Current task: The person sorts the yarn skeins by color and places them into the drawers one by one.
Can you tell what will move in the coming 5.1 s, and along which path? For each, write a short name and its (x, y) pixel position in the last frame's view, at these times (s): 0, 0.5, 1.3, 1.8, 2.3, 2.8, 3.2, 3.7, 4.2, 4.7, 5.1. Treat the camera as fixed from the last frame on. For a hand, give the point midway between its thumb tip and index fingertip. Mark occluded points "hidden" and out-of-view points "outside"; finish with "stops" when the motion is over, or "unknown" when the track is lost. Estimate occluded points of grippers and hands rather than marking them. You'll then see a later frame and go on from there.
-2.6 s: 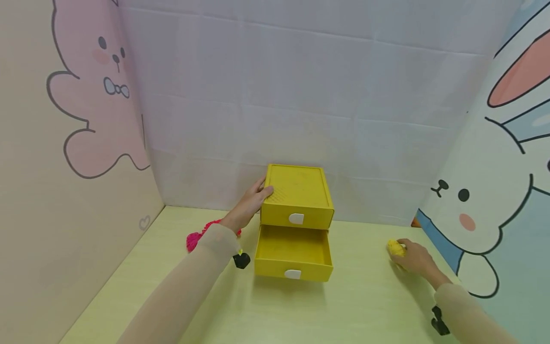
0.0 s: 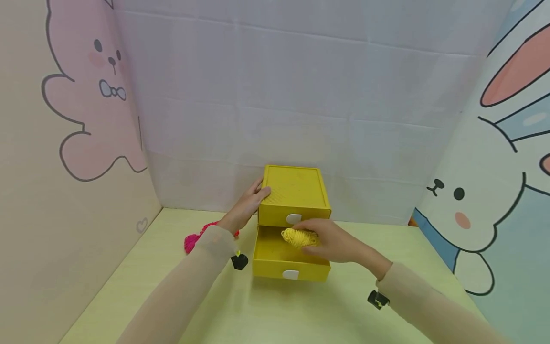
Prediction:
oblong yellow yarn skein: (298, 238) (286, 244) (276, 248) stops
right hand: (295, 241) (283, 246) (271, 249) (270, 250) (272, 246) (288, 240) (302, 222) (317, 184) (322, 184) stops

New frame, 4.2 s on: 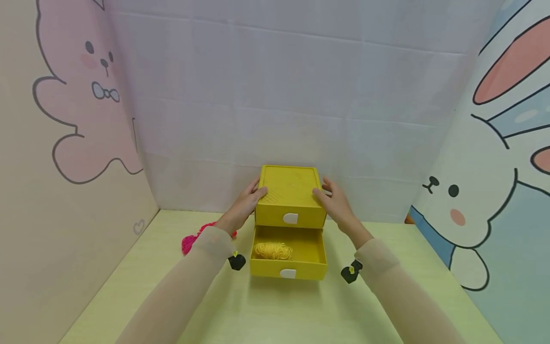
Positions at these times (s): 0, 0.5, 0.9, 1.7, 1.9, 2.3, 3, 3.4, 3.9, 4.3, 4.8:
round yellow yarn skein: hidden hidden hidden (217, 238) (217, 238) (217, 238) (223, 248) (224, 252) (227, 237) (240, 232) (274, 239)
left hand: (263, 180) (261, 181) (262, 180) (236, 210) (229, 220) (220, 236) (225, 249) (226, 254) (230, 239) (245, 233) (277, 241)

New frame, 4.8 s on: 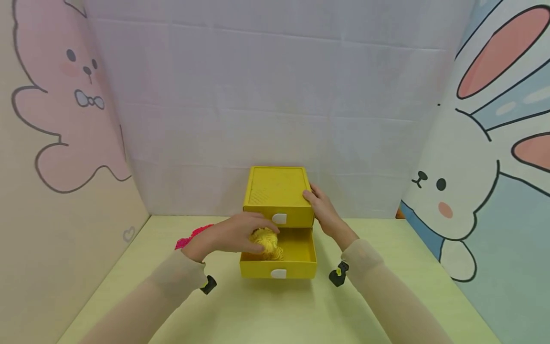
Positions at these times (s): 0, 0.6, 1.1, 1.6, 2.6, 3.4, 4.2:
round yellow yarn skein: (266, 240) (288, 248) (295, 249) stops
left hand: (269, 242) (292, 249) (300, 250) (301, 251) (291, 248) (286, 267) (284, 281)

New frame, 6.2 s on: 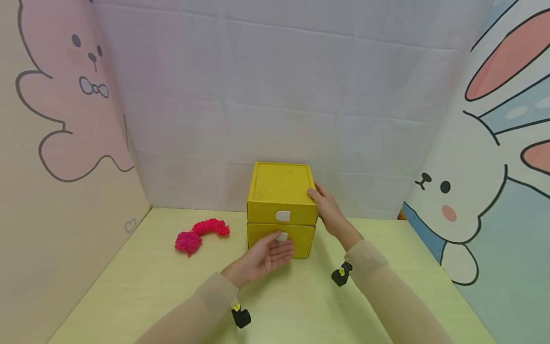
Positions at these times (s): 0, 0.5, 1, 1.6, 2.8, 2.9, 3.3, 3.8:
yellow bottom drawer with white handle: (297, 251) (297, 251) (297, 251) (297, 251) (297, 251) (297, 251) (281, 251) (280, 252)
left hand: (285, 238) (285, 236) (286, 236) (285, 237) (278, 253) stops

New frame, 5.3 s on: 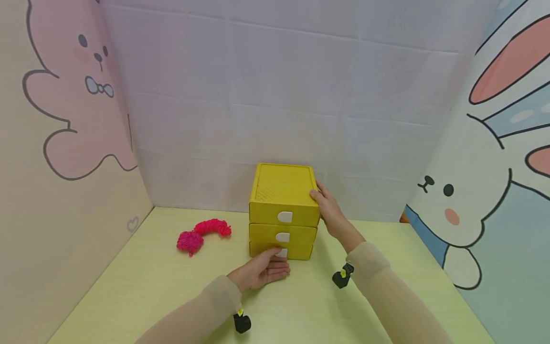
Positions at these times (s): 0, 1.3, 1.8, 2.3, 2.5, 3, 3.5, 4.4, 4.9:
yellow bottom drawer with white handle: (284, 251) (281, 261) (281, 266) stops
left hand: (282, 255) (283, 273) (282, 281) (282, 288) (282, 289) (280, 293) (268, 270) (223, 246) (201, 238)

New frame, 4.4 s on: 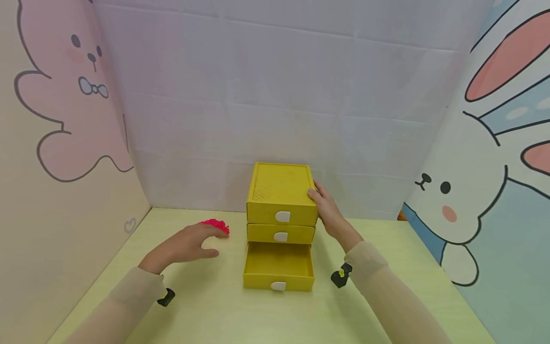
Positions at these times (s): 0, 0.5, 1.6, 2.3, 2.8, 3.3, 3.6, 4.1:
round magenta yarn skein: (189, 243) (189, 243) (192, 246) (207, 244) (225, 244) (246, 250) (261, 255) (281, 258)
left hand: (221, 247) (199, 239) (196, 250) (212, 247) (228, 247) (251, 254) (266, 259) (287, 260)

